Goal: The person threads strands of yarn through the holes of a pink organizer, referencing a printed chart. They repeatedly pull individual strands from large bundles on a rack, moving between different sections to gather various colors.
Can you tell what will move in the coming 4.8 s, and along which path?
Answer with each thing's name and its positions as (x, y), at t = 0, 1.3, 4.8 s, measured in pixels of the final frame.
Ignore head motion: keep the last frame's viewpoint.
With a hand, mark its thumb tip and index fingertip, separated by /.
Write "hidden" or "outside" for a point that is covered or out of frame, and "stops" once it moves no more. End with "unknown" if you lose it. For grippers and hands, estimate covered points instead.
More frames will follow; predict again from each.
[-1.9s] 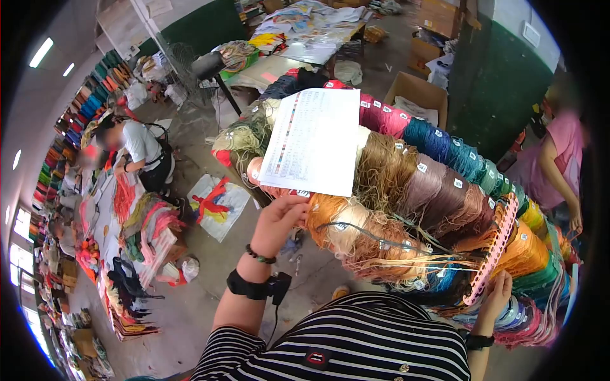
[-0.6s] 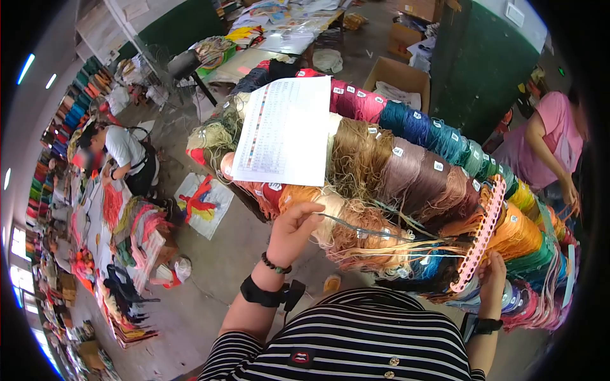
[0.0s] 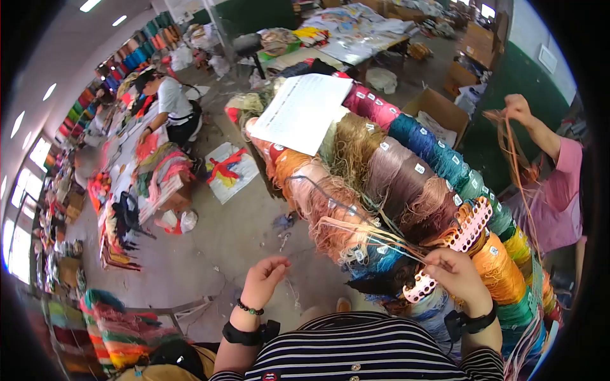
right hand: (428, 270)/(428, 264) outside unknown

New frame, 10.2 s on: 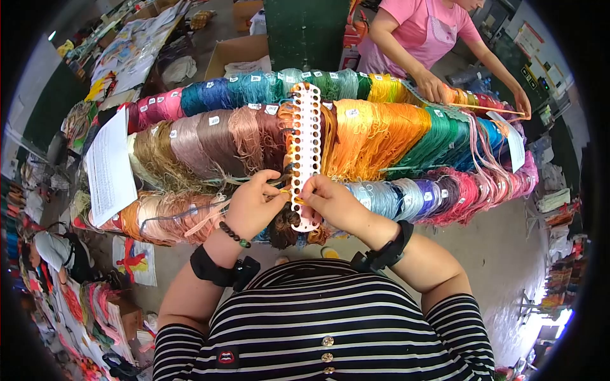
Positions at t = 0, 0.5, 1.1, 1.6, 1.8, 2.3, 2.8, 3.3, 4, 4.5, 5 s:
pink perforated yarn organizer: (306, 157) (305, 156) (312, 156) (319, 149) (322, 147) (293, 141) (333, 131) (335, 133) (327, 135) stops
printed paper color chart: (110, 168) (110, 168) (110, 168) (110, 168) (110, 168) (110, 168) (110, 168) (110, 168) (76, 156) (214, 152) (212, 156)
yellow yarn strand: (294, 195) (284, 197) (311, 192) (337, 182) (327, 182) (292, 179) (211, 224) (281, 205) stops
left hand: (281, 198)/(276, 177) (267, 187)/(264, 165) (301, 203)/(302, 167) (297, 206)/(300, 163) (272, 205)/(276, 165) (215, 180)/(222, 177) (123, 240)/(133, 237) (105, 213)/(98, 210) (62, 179)/(62, 169) (173, 175)/(166, 171) (122, 160)/(121, 161)
right hand: (303, 194)/(305, 197) (307, 197)/(308, 197) (316, 179)/(312, 178) (326, 182)/(324, 183) (328, 176)/(323, 182) (291, 180)/(287, 185) (330, 168)/(323, 169) (334, 168)/(331, 161) (331, 169)/(330, 160) (331, 172)/(331, 163) (331, 175)/(330, 163)

